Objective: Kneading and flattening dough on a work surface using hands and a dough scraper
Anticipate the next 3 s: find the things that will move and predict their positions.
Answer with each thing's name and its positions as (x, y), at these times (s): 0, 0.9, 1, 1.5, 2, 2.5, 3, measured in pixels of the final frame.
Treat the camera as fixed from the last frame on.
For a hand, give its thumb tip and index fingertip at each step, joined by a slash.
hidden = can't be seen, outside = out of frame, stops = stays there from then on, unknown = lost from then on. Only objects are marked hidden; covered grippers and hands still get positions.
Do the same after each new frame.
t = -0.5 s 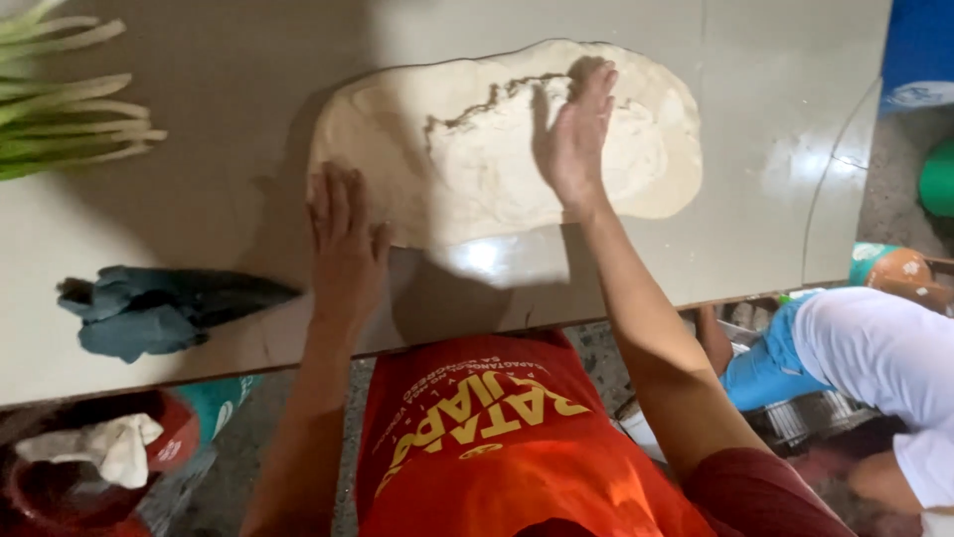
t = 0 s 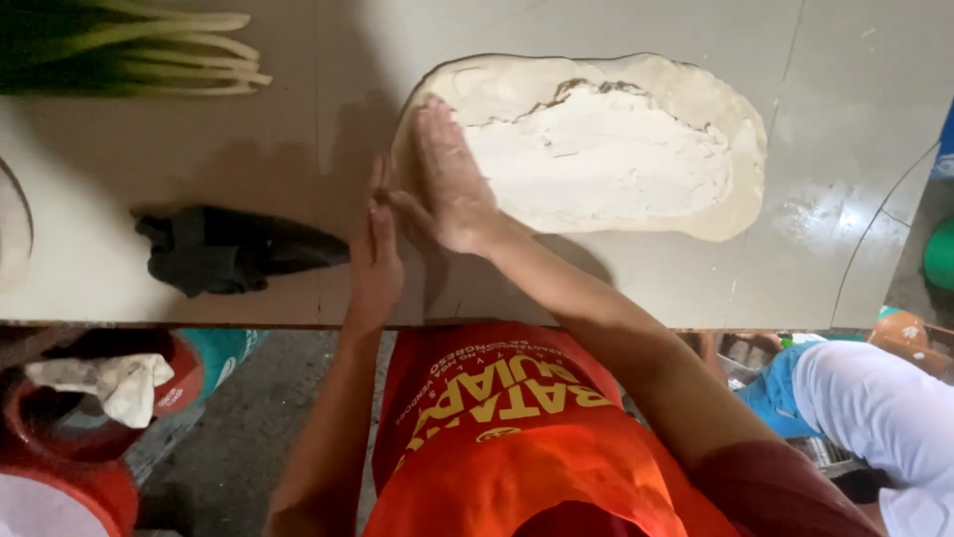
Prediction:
flattened dough with white paste: (578, 146) (583, 151) (588, 151) (584, 150) (591, 148) (607, 151) (580, 168)
left hand: (382, 207)/(376, 161) (261, 308)/(247, 258) (266, 315)/(253, 265) (433, 177)/(420, 107) (349, 258)/(325, 210) (454, 219)/(437, 169) (361, 268)/(347, 217)
right hand: (388, 198)/(424, 105) (626, 61)/(641, 78) (553, 55)/(576, 70) (516, 119)/(584, 49) (835, 150)/(783, 112) (585, 183)/(640, 123) (379, 244)/(384, 167)

